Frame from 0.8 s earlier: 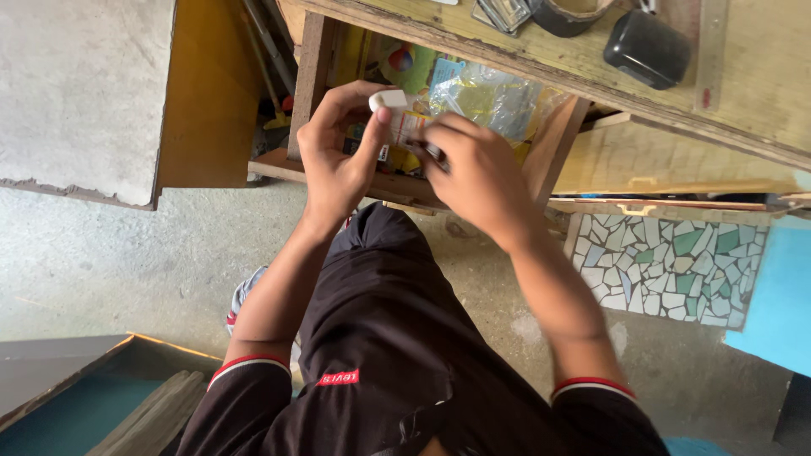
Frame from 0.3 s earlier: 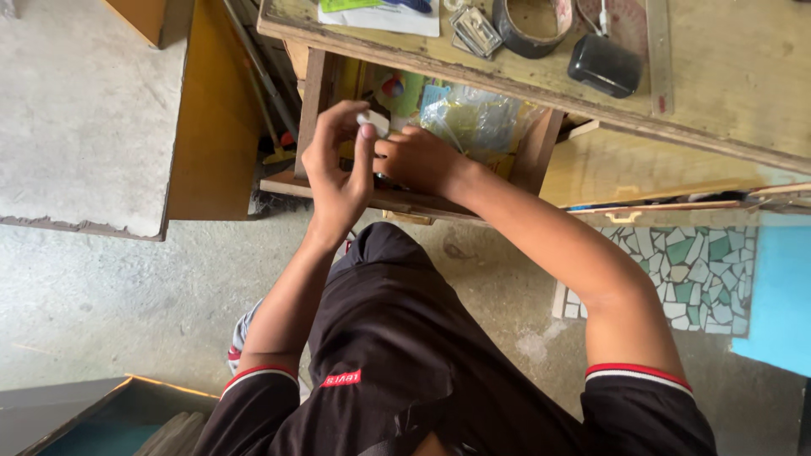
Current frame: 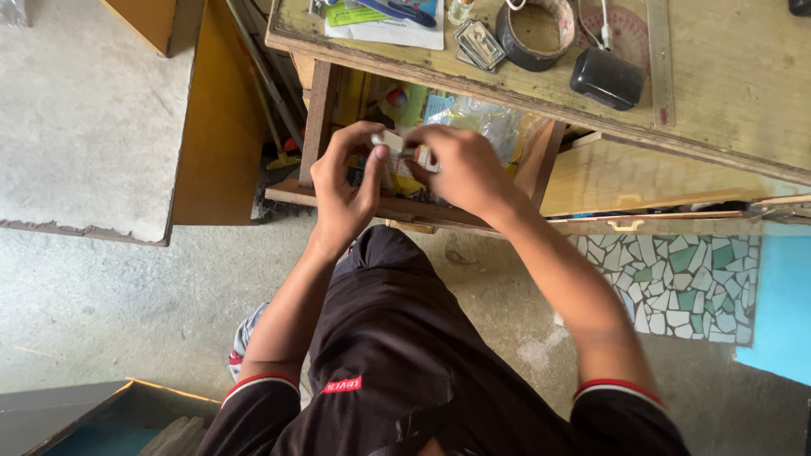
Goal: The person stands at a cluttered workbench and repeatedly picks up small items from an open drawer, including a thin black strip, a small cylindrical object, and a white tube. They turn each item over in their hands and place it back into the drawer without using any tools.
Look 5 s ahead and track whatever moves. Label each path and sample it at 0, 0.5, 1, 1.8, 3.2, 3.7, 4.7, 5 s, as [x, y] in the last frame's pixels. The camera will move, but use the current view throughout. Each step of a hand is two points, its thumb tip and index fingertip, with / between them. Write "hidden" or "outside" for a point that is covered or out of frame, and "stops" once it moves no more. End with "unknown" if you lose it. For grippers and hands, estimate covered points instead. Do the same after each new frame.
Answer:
white eraser: [388, 141] [406, 155] [408, 160] [408, 164] [417, 173] [414, 169] [408, 160] [410, 161]
left hand: [382, 144]/[377, 126] [403, 164]/[392, 146] [404, 167]/[395, 152] [408, 176]/[410, 157] [412, 188]/[410, 168] [411, 182]/[412, 158] [410, 174]/[410, 144] [411, 177]/[412, 146]
right hand: [417, 160]/[406, 144] [428, 170]/[436, 147] [430, 173]/[440, 149] [429, 175]/[439, 154] [441, 167]/[442, 156] [441, 165]/[441, 155] [425, 172]/[432, 136] [431, 165]/[431, 136]

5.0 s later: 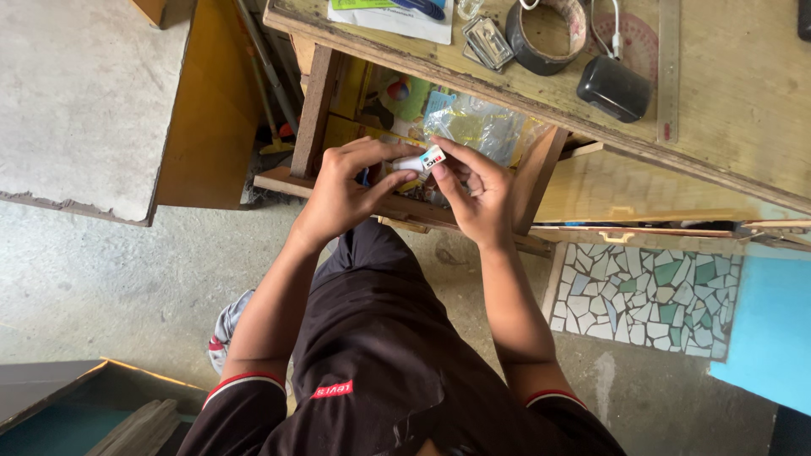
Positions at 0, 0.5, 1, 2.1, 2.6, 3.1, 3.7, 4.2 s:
white eraser: [413, 163] [413, 163] [405, 162] [412, 178] [410, 183] [412, 174] [410, 166] hidden
printed paper eraser sleeve: [432, 157] [430, 160] [424, 167] [421, 166] [416, 177] [419, 169] [414, 163] hidden
left hand: [413, 180]/[416, 149] [410, 176]/[411, 148] [406, 169]/[402, 149] [420, 208]/[420, 143] [418, 211]/[417, 156] [420, 197]/[415, 149] [403, 162]/[403, 139] [398, 153]/[395, 134]
right hand: [434, 168]/[436, 139] [428, 177]/[438, 147] [427, 179]/[434, 165] [423, 182]/[424, 154] [421, 189]/[415, 173] [423, 182]/[421, 170] [419, 180]/[422, 164] [433, 190]/[421, 167]

